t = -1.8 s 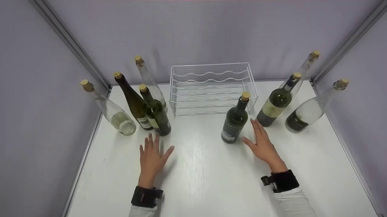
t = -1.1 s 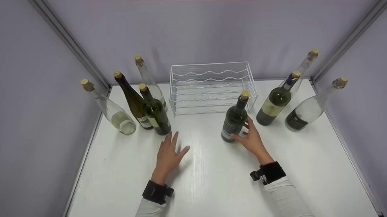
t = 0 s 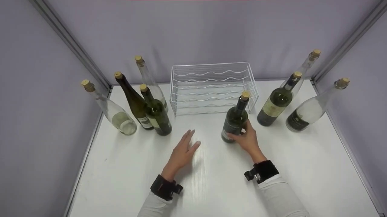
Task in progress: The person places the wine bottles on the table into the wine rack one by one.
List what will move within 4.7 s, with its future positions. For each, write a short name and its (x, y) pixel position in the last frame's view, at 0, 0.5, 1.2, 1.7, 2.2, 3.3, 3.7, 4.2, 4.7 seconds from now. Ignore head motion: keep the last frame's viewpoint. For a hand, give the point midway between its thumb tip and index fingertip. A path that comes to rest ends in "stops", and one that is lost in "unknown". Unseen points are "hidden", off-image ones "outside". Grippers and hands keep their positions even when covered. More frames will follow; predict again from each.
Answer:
green wine bottle with blue neck foil: (236, 119) (227, 126) (221, 134) (221, 138) (221, 138) (206, 128) (198, 124) (190, 122) (185, 118)
left hand: (196, 136) (196, 129) (191, 130) (204, 148) (204, 152) (193, 148) (187, 145) (183, 144) (180, 140)
right hand: (232, 125) (228, 128) (227, 132) (226, 136) (225, 136) (221, 136) (219, 137) (214, 135) unknown

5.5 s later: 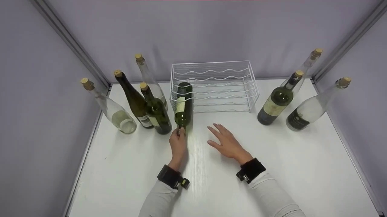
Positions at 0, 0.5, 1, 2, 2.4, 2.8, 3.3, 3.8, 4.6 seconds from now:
left hand: (182, 128) (183, 122) (182, 120) (181, 118) (181, 118) (182, 118) (182, 118) (179, 121) (156, 121)

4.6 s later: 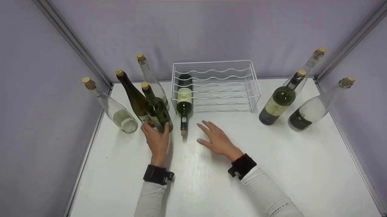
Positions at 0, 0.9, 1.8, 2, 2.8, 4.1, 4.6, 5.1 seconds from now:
green wine bottle with bare neck: (158, 111) (158, 111) (158, 114) (159, 116) (169, 119) (182, 134) (184, 137) (185, 134)
left hand: (157, 120) (157, 113) (160, 115) (160, 117) (163, 124) (180, 134) stops
right hand: (197, 132) (190, 133) (190, 133) (191, 132) (198, 124) (202, 137) (204, 140) (207, 140)

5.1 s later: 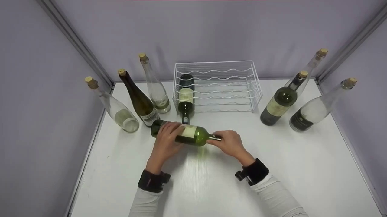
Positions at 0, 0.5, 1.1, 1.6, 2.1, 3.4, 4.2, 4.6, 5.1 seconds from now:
green wine bottle with bare neck: (186, 134) (197, 128) (207, 130) (217, 128) (225, 126) (220, 111) (215, 105) (213, 102) (211, 100)
left hand: (183, 135) (187, 131) (193, 131) (198, 134) (201, 133) (201, 127) (199, 126) stops
right hand: (208, 140) (216, 140) (226, 142) (236, 144) (241, 142) (229, 130) (221, 123) (219, 120) (215, 118)

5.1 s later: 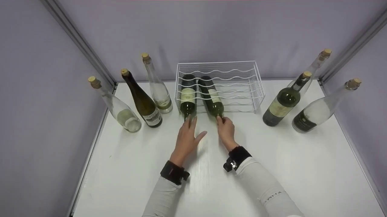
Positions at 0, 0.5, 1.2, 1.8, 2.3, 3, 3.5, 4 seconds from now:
right hand: (217, 118) (216, 117) (214, 116) (208, 121) (205, 121) (205, 120) (206, 120) (210, 120)

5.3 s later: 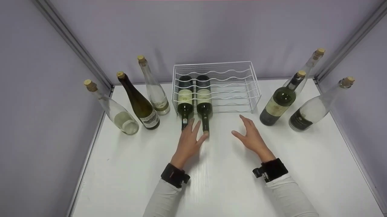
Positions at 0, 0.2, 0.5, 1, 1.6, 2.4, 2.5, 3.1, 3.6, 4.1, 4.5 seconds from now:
green wine bottle with dark neck foil: (281, 100) (281, 100) (281, 100) (281, 100) (281, 100) (281, 100) (281, 101) (279, 103) (268, 106) (255, 114) (248, 118)
left hand: (203, 127) (205, 127) (213, 130) (222, 134) (222, 135) unknown
right hand: (236, 123) (242, 123) (254, 121) (274, 121) (280, 112) (277, 106) (277, 106) (275, 108) (267, 111) (260, 117) (257, 118)

